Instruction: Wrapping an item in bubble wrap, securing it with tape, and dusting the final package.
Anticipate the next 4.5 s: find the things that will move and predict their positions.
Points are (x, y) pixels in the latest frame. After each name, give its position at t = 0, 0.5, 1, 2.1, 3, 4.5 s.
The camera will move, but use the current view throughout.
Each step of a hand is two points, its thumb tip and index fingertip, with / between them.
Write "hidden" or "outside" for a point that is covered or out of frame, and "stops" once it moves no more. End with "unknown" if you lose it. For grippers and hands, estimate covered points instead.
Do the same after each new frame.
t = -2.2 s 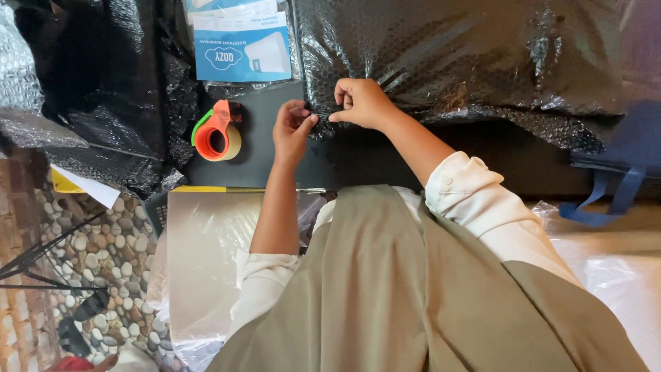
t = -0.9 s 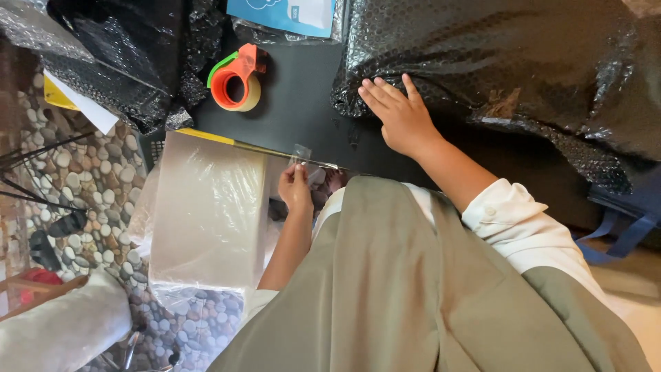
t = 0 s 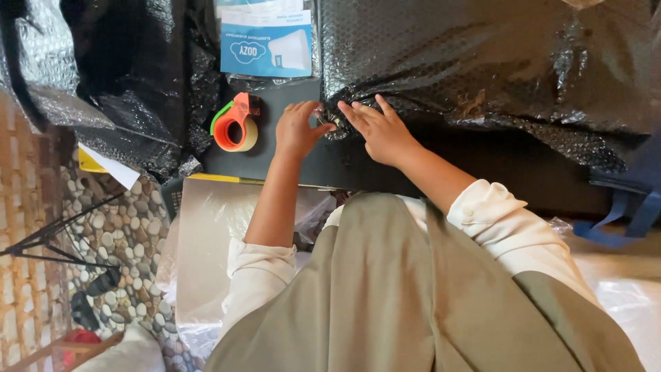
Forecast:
black bubble-wrapped package: (480, 57) (480, 57) (480, 57) (487, 19) (526, 9) (447, 74)
left hand: (333, 129)/(320, 112) (334, 127)/(329, 115) (319, 121)/(315, 103) (547, 148)/(568, 146) (566, 137)/(581, 123) (302, 205)/(294, 203)
right hand: (374, 138)/(342, 104) (374, 136)/(343, 103) (383, 129)/(366, 95) (572, 172)/(589, 156) (559, 139)/(565, 137) (520, 137)/(538, 139)

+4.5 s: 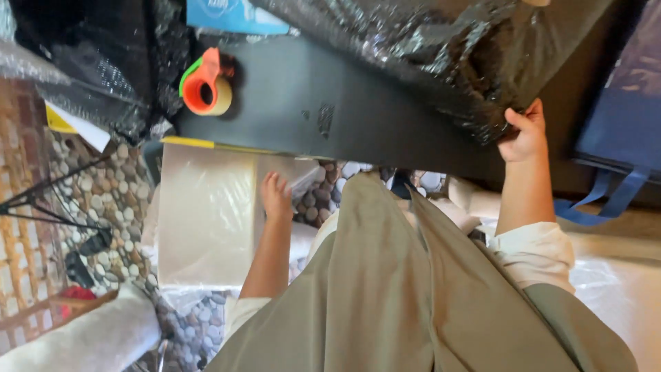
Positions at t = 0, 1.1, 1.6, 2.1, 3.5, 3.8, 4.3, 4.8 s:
black bubble-wrapped package: (434, 36) (457, 69) (455, 66) (452, 65) (440, 74) (434, 49) (421, 31) (428, 69)
piece of clear tape: hidden hidden hidden hidden (299, 161) (302, 159) (297, 166) (304, 197)
left hand: (279, 173)/(272, 171) (308, 155)/(303, 154) (306, 155)/(303, 151) (298, 165)/(298, 163) (295, 167)/(296, 161) (298, 168)/(300, 161) (299, 173)/(299, 170) (297, 207)/(297, 203)
right hand: (504, 110)/(523, 112) (497, 119)/(511, 121) (495, 119)/(509, 123) stops

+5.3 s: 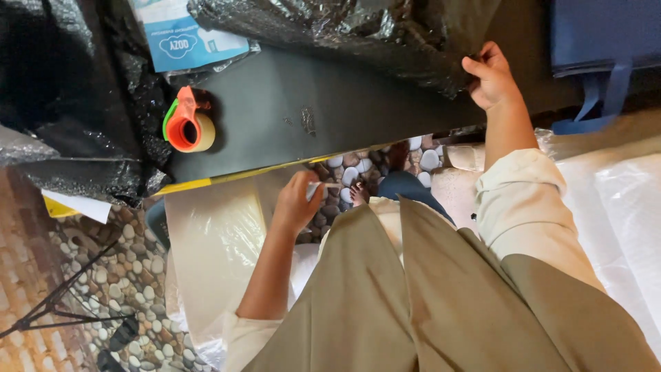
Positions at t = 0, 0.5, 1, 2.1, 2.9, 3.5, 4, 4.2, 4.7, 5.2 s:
black bubble-wrapped package: (362, 26) outside outside outside outside outside outside outside outside outside
piece of clear tape: (324, 187) (483, 46) (475, 36) (481, 32) (483, 22) (499, 2) outside stops
left hand: (321, 187)/(316, 181) (446, 73)/(461, 47) (436, 82)/(454, 39) (442, 65)/(459, 37) (440, 79)/(463, 51) outside outside outside (275, 84)/(256, 91) (244, 129)/(220, 116)
right hand: (463, 63)/(483, 58) (456, 69)/(477, 59) (452, 72)/(470, 61) (450, 75)/(470, 61) (463, 78)/(481, 59) outside (470, 54)/(525, 10) (463, 61)/(492, 36) (555, 7)/outside (386, 39)/outside

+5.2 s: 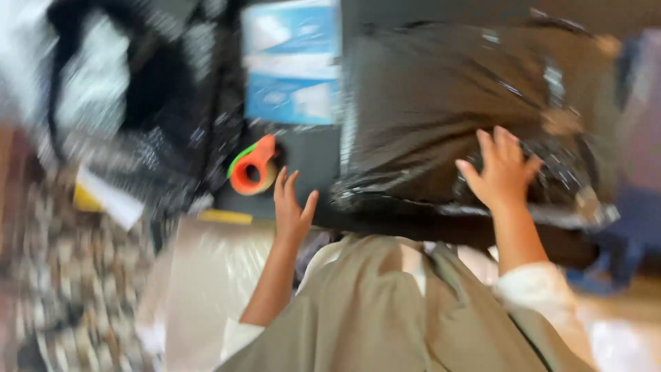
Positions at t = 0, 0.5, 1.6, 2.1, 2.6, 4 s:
navy tote bag with clear panel: (640, 165) (640, 165) outside outside outside outside
feather duster with green handle: hidden hidden hidden outside outside (400, 154)
left hand: (312, 191)/(295, 172) (359, 152)/(332, 131) (602, 151)/(613, 127) (576, 146)/(575, 129) (423, 108)/(418, 96) (382, 168)/(363, 139)
right hand: (462, 164)/(482, 134) (619, 207)/(660, 205) outside outside outside (493, 172)/(481, 158)

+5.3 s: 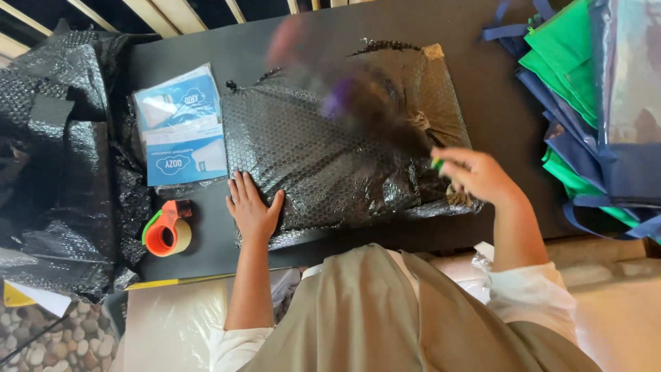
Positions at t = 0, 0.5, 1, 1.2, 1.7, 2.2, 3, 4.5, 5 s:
black bubble-wrapped package: (346, 145) (346, 145) (346, 145) (346, 145) (346, 145) (346, 145) (346, 145) (335, 130) (334, 140)
feather duster with green handle: (356, 103) (363, 108) (358, 116) (370, 141) (428, 149) (406, 168) (505, 113) (495, 117) (467, 71)
left hand: (282, 191)/(244, 173) (282, 193)/(245, 173) (281, 191)/(245, 171) (282, 192)/(245, 171) (279, 189)/(244, 171) (279, 189)/(244, 171) (274, 189)/(239, 171) (241, 189)/(224, 188) (257, 186)/(225, 165)
right hand: (448, 168)/(439, 155) (450, 174)/(439, 159) (448, 182)/(440, 167) (461, 180)/(452, 168) (506, 204)/(496, 190) (502, 214)/(491, 201) (511, 179)/(513, 165) (451, 170)/(466, 160) (462, 157)/(462, 149)

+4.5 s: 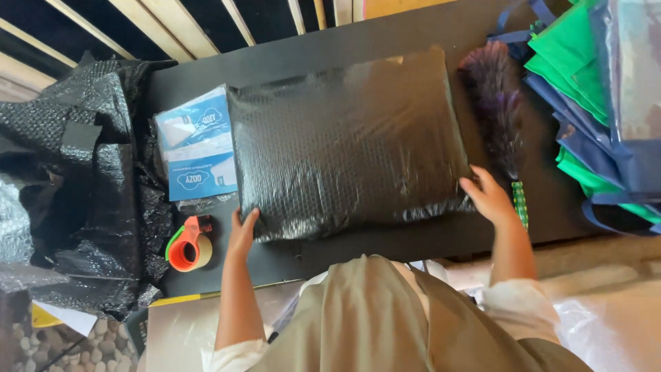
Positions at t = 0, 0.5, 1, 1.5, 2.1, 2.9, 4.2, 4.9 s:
feather duster with green handle: (501, 124) (471, 82) (289, 119) (285, 146) (313, 111) (341, 165) (390, 159) (455, 102)
left hand: (258, 206)/(241, 206) (274, 202)/(243, 184) (283, 204)/(254, 183) stops
right hand: (462, 177)/(476, 167) (472, 164)/(471, 156) (363, 159)/(353, 145) (368, 179)/(361, 165) (386, 161)/(381, 148) (446, 190)/(437, 176) (486, 190)/(478, 176) (510, 176)/(505, 164)

